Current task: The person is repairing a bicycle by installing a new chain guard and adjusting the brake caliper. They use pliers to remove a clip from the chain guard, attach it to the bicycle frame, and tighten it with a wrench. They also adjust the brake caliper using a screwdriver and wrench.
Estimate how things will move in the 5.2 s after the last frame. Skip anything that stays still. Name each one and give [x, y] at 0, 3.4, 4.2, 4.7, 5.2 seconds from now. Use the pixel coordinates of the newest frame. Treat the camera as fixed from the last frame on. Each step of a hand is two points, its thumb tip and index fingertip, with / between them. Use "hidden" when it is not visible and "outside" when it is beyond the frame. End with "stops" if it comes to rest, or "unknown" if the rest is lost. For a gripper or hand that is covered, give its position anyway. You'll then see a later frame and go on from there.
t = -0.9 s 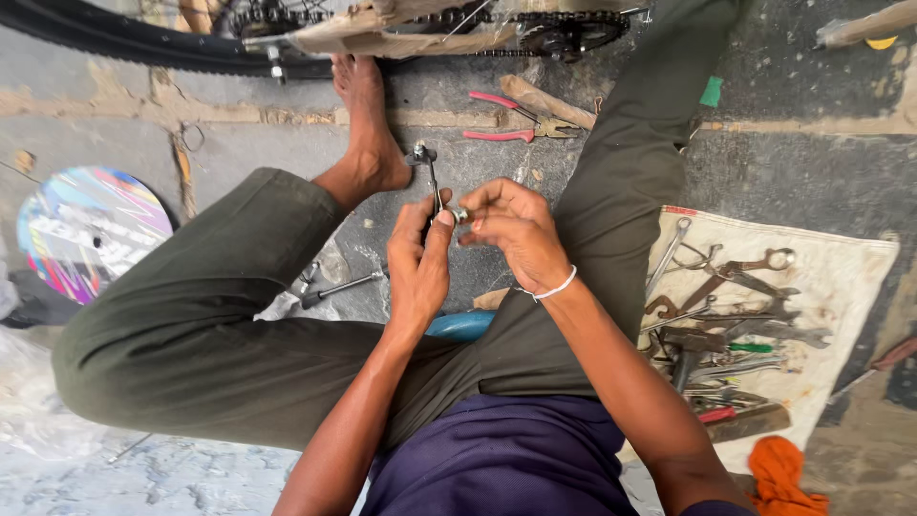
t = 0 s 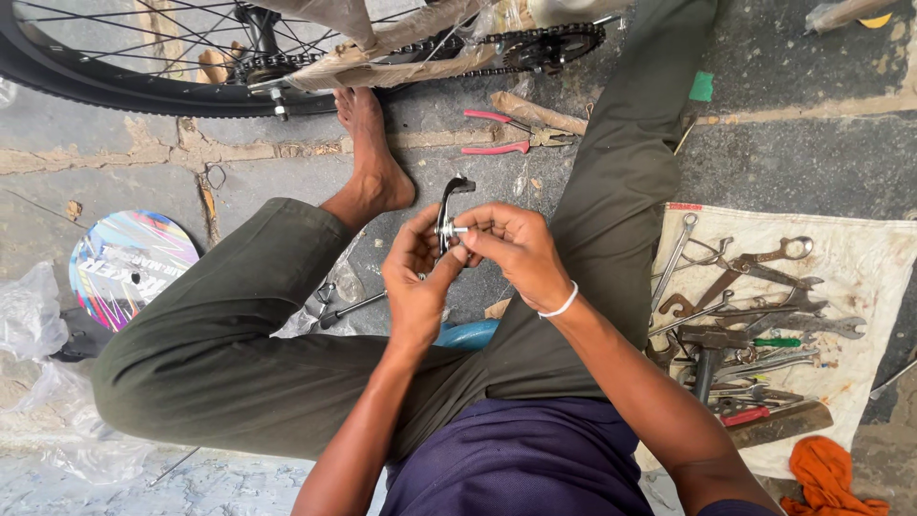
black plastic mudguard with white markings: hidden hidden [163, 401] outside outside
clear plastic mudguard bag: [72, 409] [72, 409] [72, 409] outside hidden
left hand: [460, 250]/[441, 213] [450, 49]/outside [195, 398]/[197, 411] [76, 371]/[58, 389] [383, 346]/[352, 347]
right hand: [466, 235]/[457, 226] [505, 180]/[504, 179] [566, 174]/[573, 158] [557, 40]/[565, 22] [61, 485]/[1, 306]

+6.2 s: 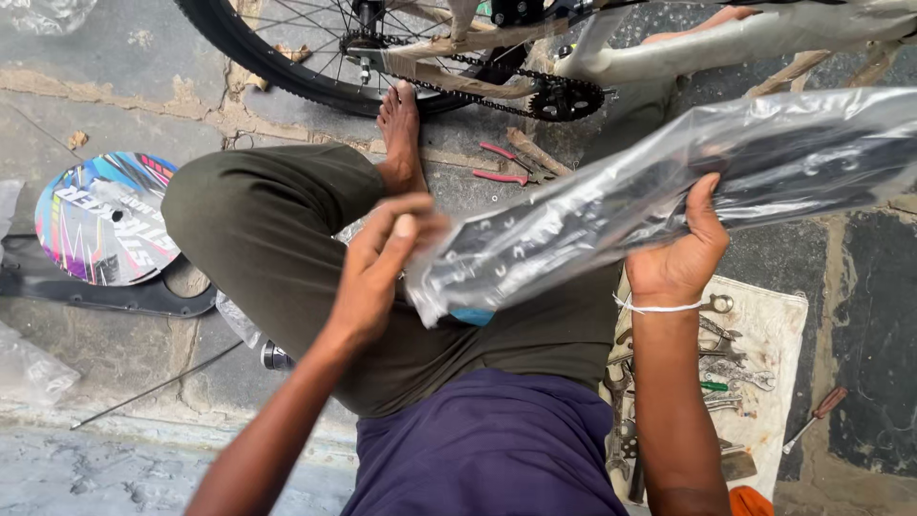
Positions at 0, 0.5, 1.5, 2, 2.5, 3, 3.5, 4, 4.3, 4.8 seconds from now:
black plastic mudguard with white markings: [666, 201] [530, 246] [478, 238] [458, 264] [481, 256] [487, 280] [651, 206] [788, 146] [681, 161] [423, 197]
clear plastic mudguard bag: [666, 201] [546, 229] [486, 223] [460, 252] [480, 249] [470, 285] [488, 135] outside outside outside
left hand: [400, 217]/[428, 197] [425, 279]/[431, 261] [433, 287]/[436, 277] [412, 266]/[380, 267] [457, 248]/[446, 222] [445, 246]/[430, 247] [423, 201]/[421, 154] outside outside [431, 221]/[390, 145]
right hand: [707, 180]/[693, 158] [589, 210]/[568, 199] [572, 176]/[572, 167] [533, 203]/[532, 208] [527, 204]/[518, 215] [489, 311]/[513, 256] [839, 238]/[823, 217] [898, 287]/[883, 283] unknown

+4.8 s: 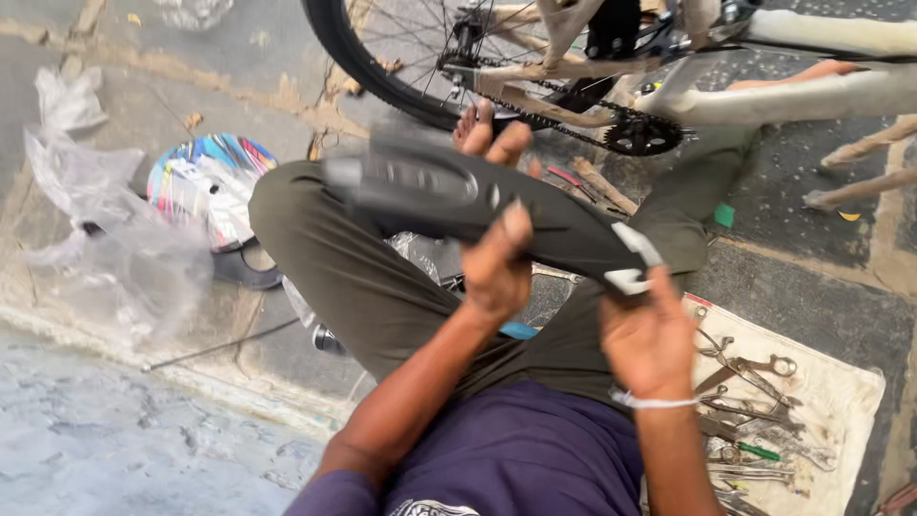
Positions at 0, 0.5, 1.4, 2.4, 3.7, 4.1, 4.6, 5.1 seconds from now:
black plastic mudguard with white markings: [494, 208] [476, 190] [594, 200] [478, 294] [495, 306] [483, 325] [492, 315] [517, 328]
pink-handled pliers: [580, 189] [580, 189] hidden [567, 206] [582, 319] [584, 319] [600, 332] [612, 360]
left hand: [506, 230]/[474, 155] [490, 268]/[495, 192] [195, 160]/[208, 153] [493, 256]/[488, 257] [531, 289]/[505, 301] [531, 287]/[509, 298] [517, 316]/[501, 317] [552, 325]/[519, 349]
right hand: [663, 277]/[629, 271] [520, 332]/[550, 248] [579, 322]/[673, 252] [565, 186]/[560, 202] [589, 361]/[572, 361] [599, 354]/[583, 342] [645, 370]/[625, 415] [637, 424]/[649, 464]

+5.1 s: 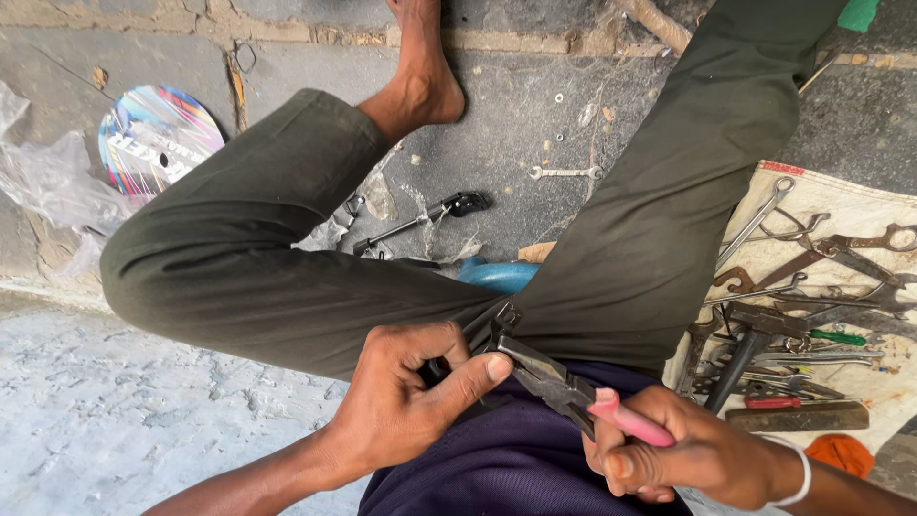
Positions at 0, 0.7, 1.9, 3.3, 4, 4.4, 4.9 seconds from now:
black plastic mudguard with white markings: [458, 373] [456, 378] [469, 363] [517, 374] [520, 392] [422, 381] [497, 280]
pink-handled pliers: [580, 398] [570, 396] [582, 360] [593, 383] [607, 410] [789, 259] [786, 286]
left hand: [500, 365]/[465, 394] [485, 367]/[478, 353] [500, 360]/[472, 375] [557, 401]/[519, 405] [558, 424]/[529, 420] [484, 334]/[490, 329] [608, 237]/[619, 127]
right hand: [612, 466]/[632, 488] [609, 448]/[599, 484] [585, 404]/[579, 373] [614, 415]/[601, 397] [618, 462]/[605, 470] [744, 289]/[742, 276] [719, 304]/[726, 267]

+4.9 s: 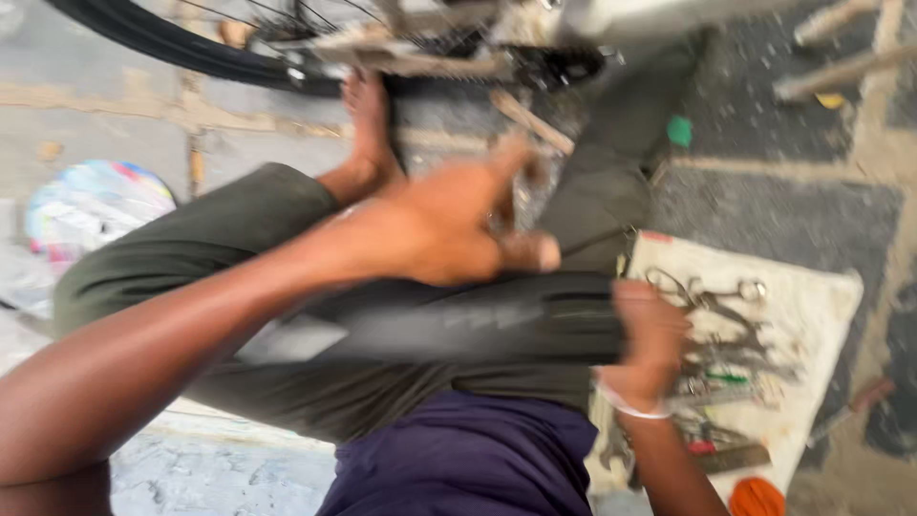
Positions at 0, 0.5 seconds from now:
black plastic mudguard with white markings: [437, 322] [601, 70]
pink-handled pliers: [676, 330] [676, 353]
left hand: [520, 253]/[522, 178] outside
right hand: [619, 329]/[620, 300] [706, 209]/[683, 226]

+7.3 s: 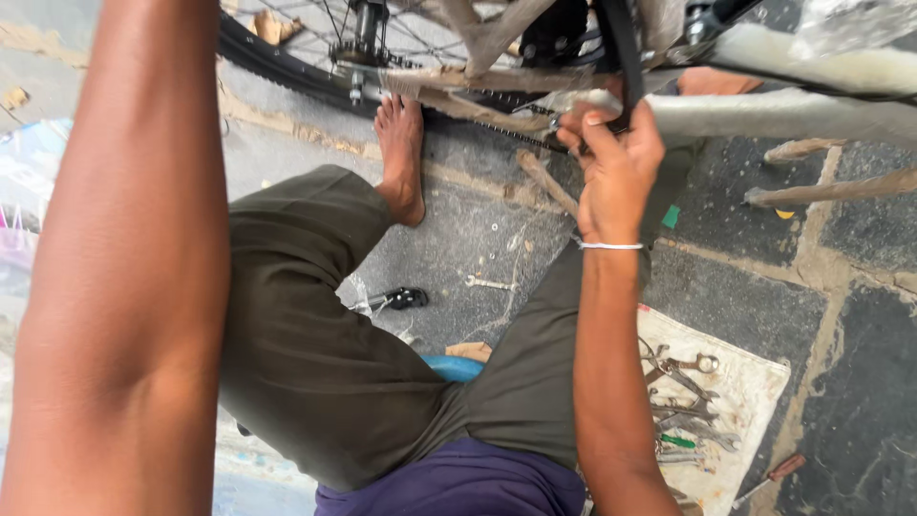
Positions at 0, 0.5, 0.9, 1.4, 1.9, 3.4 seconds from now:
black plastic mudguard with white markings: [619, 50] [550, 37] [544, 29] hidden hidden hidden
right hand: [596, 108]/[605, 86] [547, 56]/[558, 51] [566, 21]/[571, 9] [557, 96]/[579, 56] [730, 93]/[782, 39] [687, 89]/[739, 34]

